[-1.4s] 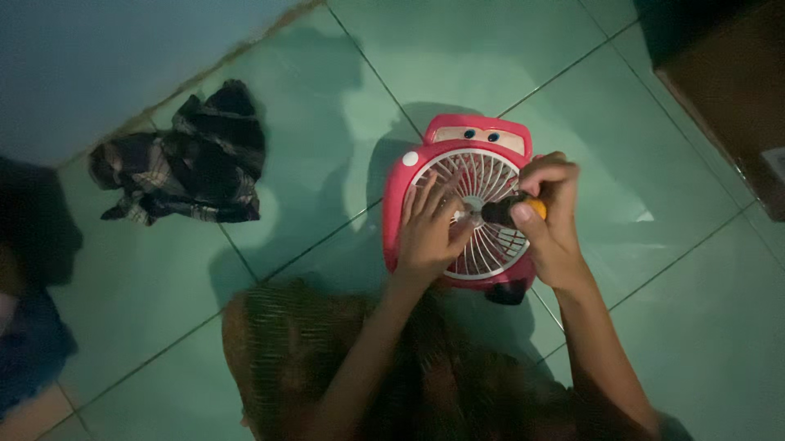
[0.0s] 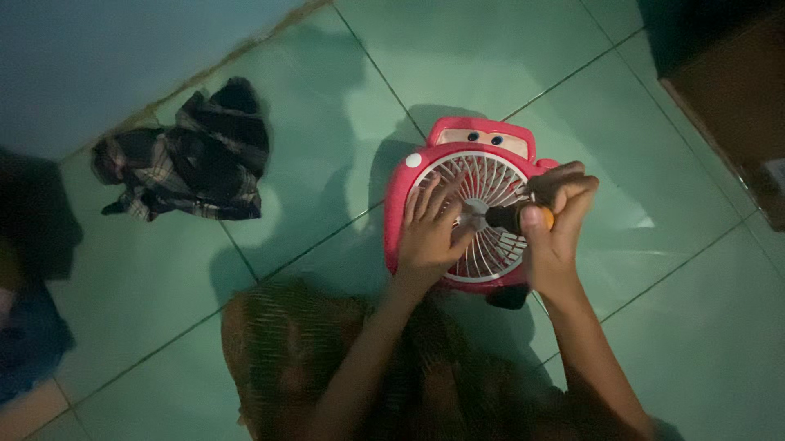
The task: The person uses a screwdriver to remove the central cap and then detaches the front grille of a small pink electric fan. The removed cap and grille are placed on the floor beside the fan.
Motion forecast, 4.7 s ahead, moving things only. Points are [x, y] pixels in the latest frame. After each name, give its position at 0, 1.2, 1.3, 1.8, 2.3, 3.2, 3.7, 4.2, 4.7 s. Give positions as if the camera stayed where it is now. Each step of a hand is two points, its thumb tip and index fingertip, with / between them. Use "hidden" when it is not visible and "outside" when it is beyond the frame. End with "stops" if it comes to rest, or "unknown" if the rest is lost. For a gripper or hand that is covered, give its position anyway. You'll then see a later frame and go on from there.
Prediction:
left hand: [474, 230]/[460, 198] [479, 226]/[466, 206] [479, 224]/[462, 202] [482, 225]/[452, 182] [477, 228]/[474, 183] [477, 225]/[479, 190] [476, 227]/[465, 180] [473, 221]/[447, 173] [469, 225]/[432, 184]
right hand: [524, 204]/[550, 193] [555, 205]/[526, 202] [559, 200]/[517, 215] [508, 227]/[542, 194] [511, 241]/[543, 204] [577, 220]/[537, 211] [557, 213]/[539, 186] [551, 220]/[521, 198] [564, 214]/[528, 203]

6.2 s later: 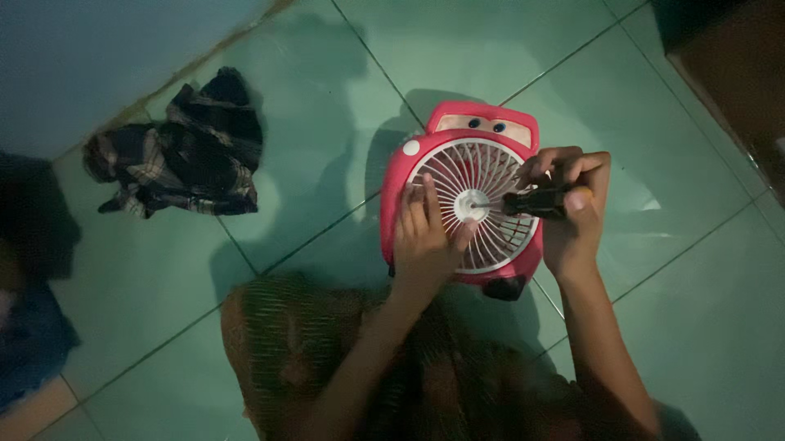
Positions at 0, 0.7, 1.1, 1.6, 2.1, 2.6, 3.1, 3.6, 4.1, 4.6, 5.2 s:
black and orange screwdriver: [532, 203] [532, 199] [516, 206] [520, 205] [526, 205] [521, 205] [526, 204] [527, 203] [519, 196] [510, 186] [498, 199]
left hand: [474, 222]/[426, 178] [466, 237]/[421, 193] [486, 222]/[456, 148] [483, 220]/[448, 165] [483, 245]/[445, 184] [476, 226]/[446, 151] [474, 215]/[431, 163] [474, 216]/[435, 158] [435, 199]/[403, 156] [405, 182]/[383, 160] [406, 181]/[385, 159]
right hand: [575, 192]/[568, 180] [583, 190]/[579, 175] [571, 193]/[519, 196] [529, 200]/[535, 190] [542, 199]/[563, 180] [537, 201]/[569, 184] [545, 199]/[572, 185] [541, 199]/[571, 186] [566, 205]/[538, 194] [532, 178]/[539, 160] [539, 165]/[502, 181]

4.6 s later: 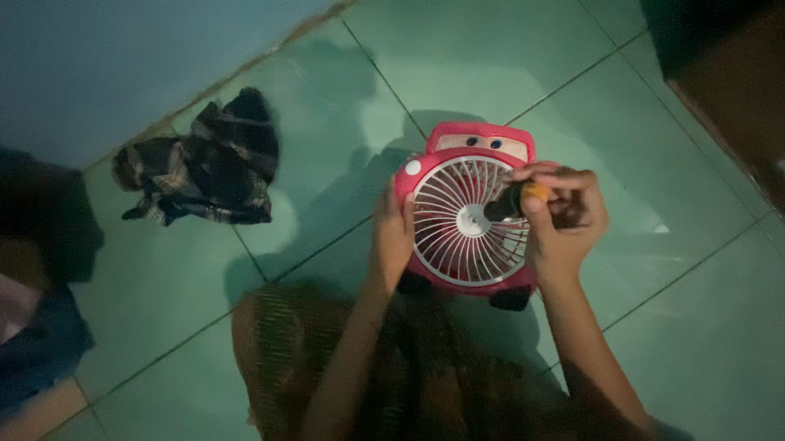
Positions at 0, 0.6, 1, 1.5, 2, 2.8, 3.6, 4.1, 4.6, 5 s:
black and orange screwdriver: [509, 203] [499, 215] [495, 210] [499, 206] [508, 212] [504, 201] [488, 213] [497, 217] [497, 217] [487, 211]
left hand: [411, 198]/[390, 177] [412, 197]/[392, 176] [411, 197]/[390, 174] [437, 208]/[393, 168] [461, 223]/[439, 180] [478, 245]/[438, 185] stops
right hand: [529, 196]/[536, 180] [537, 184]/[503, 198] [485, 207]/[508, 180] [512, 203]/[515, 183] [550, 194]/[528, 195] [544, 197]/[517, 186] [491, 214]/[493, 197] [538, 210]/[515, 204] [508, 214]/[520, 204] [518, 198]/[505, 193]

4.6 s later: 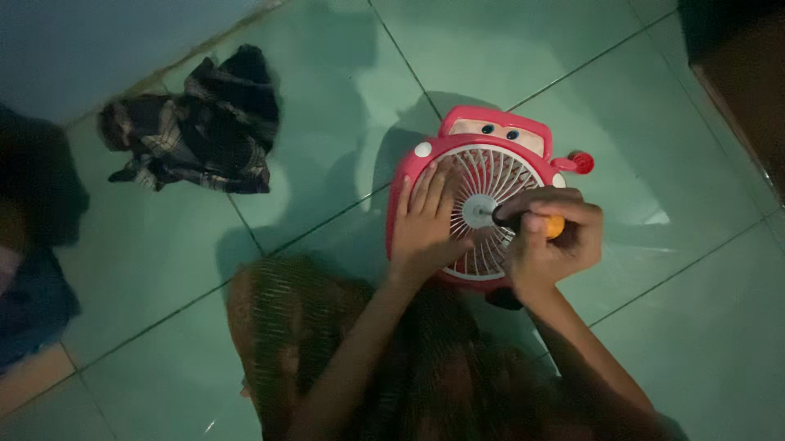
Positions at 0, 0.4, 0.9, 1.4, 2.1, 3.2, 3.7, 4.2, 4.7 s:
black and orange screwdriver: [519, 219] [507, 211] [511, 208] [514, 211] [516, 206] [527, 217] [524, 210] [535, 245] [519, 229]
small white fan cap: [480, 212] [480, 212] [480, 212] [480, 212] [480, 212] [480, 212] [476, 212] [475, 211] [434, 180]
left hand: [485, 233]/[451, 168] [485, 238]/[449, 169] [486, 235]/[451, 168] [485, 240]/[450, 171] [488, 233]/[454, 169] [476, 230]/[469, 206] [479, 225]/[474, 207] [475, 225]/[467, 212] [438, 193]/[431, 178]
right hand: [533, 218]/[544, 206] [544, 201]/[528, 192] [552, 189]/[534, 189] [543, 170]/[527, 195] [517, 182]/[542, 177] [581, 211]/[539, 216] [524, 214]/[559, 188] [517, 257]/[554, 234] [524, 254]/[554, 222]

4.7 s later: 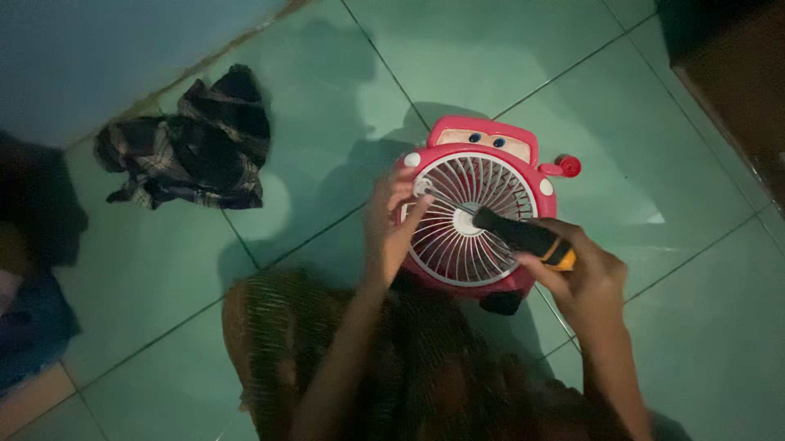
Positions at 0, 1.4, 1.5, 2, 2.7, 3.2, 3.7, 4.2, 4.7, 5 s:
black and orange screwdriver: [509, 230] [520, 261] [521, 261] [504, 252] [499, 263] [498, 264] [490, 263] [497, 261] [515, 256] [513, 257]
small white fan cap: [423, 186] [451, 193] [452, 193] [447, 190] [473, 204] [467, 201] [464, 197] [457, 191] stops
left hand: [429, 198]/[421, 184] [441, 200]/[442, 196] [443, 203]/[443, 199] [439, 199]/[437, 190] [460, 212]/[461, 203] [450, 211]/[450, 200] [451, 209]/[449, 196] [449, 199]/[449, 176] [448, 199]/[448, 179] [447, 202]/[436, 183]
right hand: [515, 255]/[542, 222] [512, 278]/[533, 252] [514, 279]/[533, 251] [529, 260]/[523, 250] [496, 285]/[504, 259] [482, 284]/[500, 256] [490, 279]/[485, 265] [509, 272]/[502, 251] [507, 276]/[529, 247] [502, 273]/[519, 254]

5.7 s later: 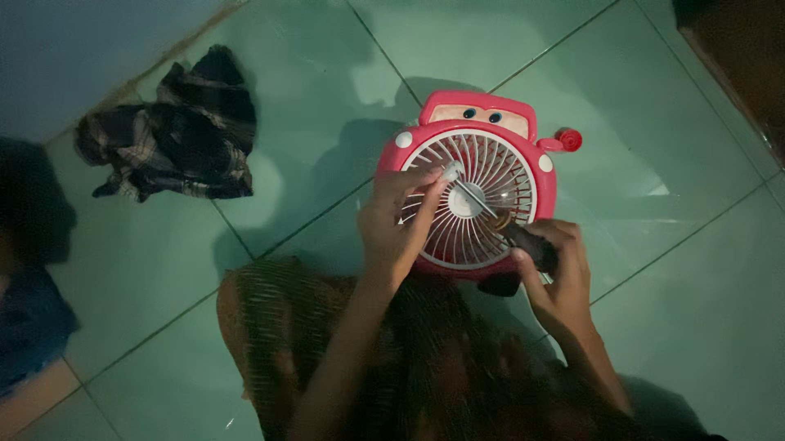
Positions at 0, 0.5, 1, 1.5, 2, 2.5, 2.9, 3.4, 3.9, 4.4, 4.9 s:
black and orange screwdriver: [514, 234] [508, 240] [505, 243] [504, 245] [497, 249] [491, 252] [497, 243] [532, 232] [528, 230] [521, 178] [514, 186]
small white fan cap: [451, 170] [450, 172] [449, 172] [447, 173] [439, 176] [431, 175] [442, 162] [445, 178] [458, 191] stops
left hand: [442, 189]/[429, 173] [435, 188]/[420, 166] [438, 188]/[423, 165] [435, 188]/[421, 165] [432, 185]/[426, 165] [424, 181]/[420, 166] [431, 179]/[430, 160] [437, 184]/[442, 170] [452, 195]/[455, 185] stops
right hand: [517, 254]/[534, 232] [508, 263]/[524, 242] [496, 266]/[515, 241] [495, 264]/[526, 236] [486, 273]/[514, 242] [486, 280]/[496, 247] [499, 267]/[507, 251] [535, 258]/[556, 225] [557, 279]/[526, 251] [506, 196]/[558, 139] [505, 204]/[544, 156]

